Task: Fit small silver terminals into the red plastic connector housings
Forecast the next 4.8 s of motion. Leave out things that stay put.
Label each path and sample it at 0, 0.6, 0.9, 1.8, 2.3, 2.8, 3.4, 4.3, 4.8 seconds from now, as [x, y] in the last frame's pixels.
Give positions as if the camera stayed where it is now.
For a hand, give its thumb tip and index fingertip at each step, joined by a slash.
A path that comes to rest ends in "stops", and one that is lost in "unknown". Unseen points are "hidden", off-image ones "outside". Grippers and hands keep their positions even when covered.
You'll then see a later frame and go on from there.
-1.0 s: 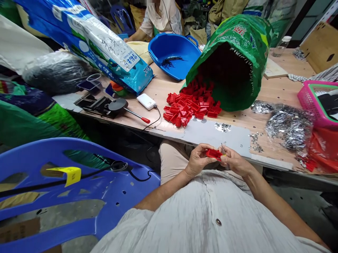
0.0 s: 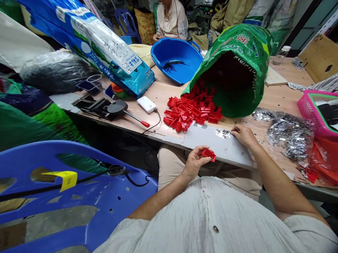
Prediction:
red plastic connector housing: [209, 154] [209, 155] [210, 155] [209, 152] [211, 152] [210, 149] [210, 147] stops
small yellow-handled screwdriver: [237, 129] [237, 129] [237, 128] [228, 145] [225, 149] [225, 149] [219, 151] stops
left hand: [211, 159]/[208, 149] [212, 160]/[208, 149] [212, 160]/[208, 149] [216, 158]/[212, 149] [218, 158]/[214, 148] [216, 155]/[213, 146] [213, 152]/[216, 143] [213, 153]/[216, 146] [213, 153]/[216, 146]
right hand: [232, 132]/[232, 132] [232, 132]/[232, 132] [232, 132]/[232, 132] [219, 148]/[220, 149] [218, 151]/[219, 150] [223, 151]/[218, 147] [221, 153]/[216, 152] stops

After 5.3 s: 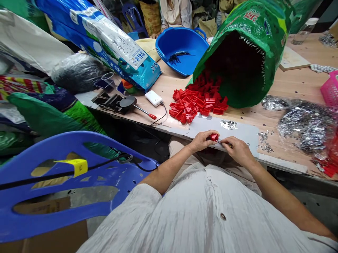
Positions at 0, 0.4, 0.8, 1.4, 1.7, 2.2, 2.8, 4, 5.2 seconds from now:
red plastic connector housing: [213, 137] [214, 137] [214, 138] [213, 139] [214, 142] [217, 145] [209, 150] hidden hidden
red plastic connector housing: hidden hidden hidden hidden hidden hidden hidden [187, 117] [207, 142]
small yellow-handled screwdriver: [222, 143] [222, 143] [220, 142] [230, 142] [223, 146] hidden hidden hidden [227, 139]
left hand: [216, 143]/[220, 136] [216, 143]/[220, 136] [216, 143]/[219, 136] [217, 145]/[218, 136] [211, 138]/[210, 142] [213, 141]/[215, 143] [208, 150]/[208, 147] [193, 121]/[190, 113] [204, 137]/[212, 134]
right hand: [224, 144]/[220, 143] [223, 144]/[220, 143] [222, 143]/[218, 143] [230, 146]/[226, 141] [221, 149]/[217, 138] [224, 144]/[218, 143] [267, 142]/[265, 140] [268, 133]/[266, 132] [220, 140]/[219, 139]

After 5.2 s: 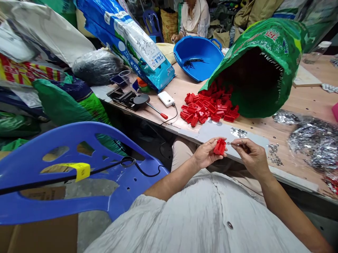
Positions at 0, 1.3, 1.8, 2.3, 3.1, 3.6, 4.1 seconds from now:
red plastic connector housing: [220, 147] [225, 153] [227, 154] [229, 152] [229, 158] [226, 155] [223, 149]
small yellow-handled screwdriver: [241, 145] [240, 147] [241, 147] [245, 147] [243, 154] [242, 154] [254, 137]
left hand: [218, 141]/[225, 140] [225, 148]/[226, 147] [228, 150]/[227, 149] [236, 159]/[235, 147] [233, 164]/[234, 156] [228, 161]/[227, 153] [223, 153]/[223, 143]
right hand: [234, 146]/[233, 145] [231, 149]/[233, 151] [233, 150]/[234, 152] [235, 149]/[239, 149] [235, 158]/[235, 154] [235, 158]/[232, 153] [250, 136]/[247, 136]

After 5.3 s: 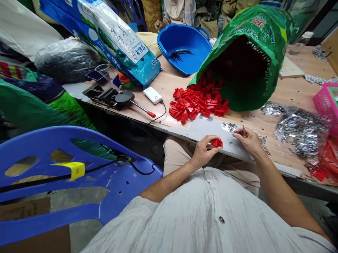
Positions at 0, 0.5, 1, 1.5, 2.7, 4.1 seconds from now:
red plastic connector housing: [217, 143] [219, 141] [218, 143] [220, 143] [212, 137] [213, 146]
small yellow-handled screwdriver: [245, 132] [239, 136] [233, 141] [235, 141] [221, 143] [223, 147]
left hand: [221, 148]/[220, 139] [224, 147]/[222, 139] [224, 148]/[222, 140] [225, 148]/[221, 140] [214, 143]/[219, 135] [212, 140]/[210, 145]
right hand: [233, 134]/[235, 133] [228, 138]/[229, 137] [223, 142]/[224, 141] [227, 143]/[227, 143] [222, 145]/[218, 143] [220, 151]/[215, 142]

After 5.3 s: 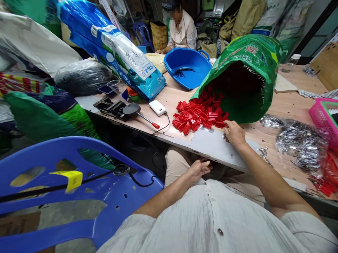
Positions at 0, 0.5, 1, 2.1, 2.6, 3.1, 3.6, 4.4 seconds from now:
red plastic connector housing: [221, 124] [219, 131] [217, 159] [219, 160] [221, 157] [223, 160] stops
small yellow-handled screwdriver: hidden hidden [245, 156] [276, 150] [258, 150] [235, 160] [238, 158] [237, 157]
left hand: [211, 162]/[209, 161] [216, 164]/[216, 160] [221, 165]/[219, 157] [223, 164]/[218, 157] [225, 164]/[221, 156] [229, 165]/[228, 156] [228, 165]/[227, 157] [231, 168]/[227, 159]
right hand: [225, 128]/[224, 122] [223, 131]/[222, 132] [236, 155]/[234, 155] [268, 150]/[269, 152] [251, 151]/[251, 151] [231, 160]/[229, 159] [233, 160]/[228, 159] [231, 161]/[233, 161]

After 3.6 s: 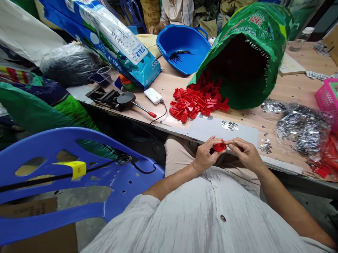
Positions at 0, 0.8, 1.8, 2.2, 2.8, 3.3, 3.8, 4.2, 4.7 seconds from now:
red plastic connector housing: [220, 146] [221, 148] [219, 148] [220, 147] [213, 140] [214, 140] [214, 140] [213, 141] [211, 142]
small yellow-handled screwdriver: [236, 144] [235, 143] [234, 145] [234, 145] [227, 144] [220, 145] [219, 144] [222, 144] [227, 147]
left hand: [225, 152]/[224, 143] [228, 154]/[225, 145] [226, 154]/[222, 145] [225, 153]/[223, 144] [215, 144]/[221, 135] [216, 145]/[222, 135] [218, 145]/[222, 135] [218, 146]/[218, 138] [215, 139]/[213, 140]
right hand: [230, 146]/[225, 145] [229, 147]/[230, 148] [227, 150]/[230, 149] [227, 150]/[230, 150] [226, 147]/[221, 141] [222, 147]/[217, 145] [221, 145]/[216, 145] [223, 146]/[218, 142] [224, 148]/[220, 136]

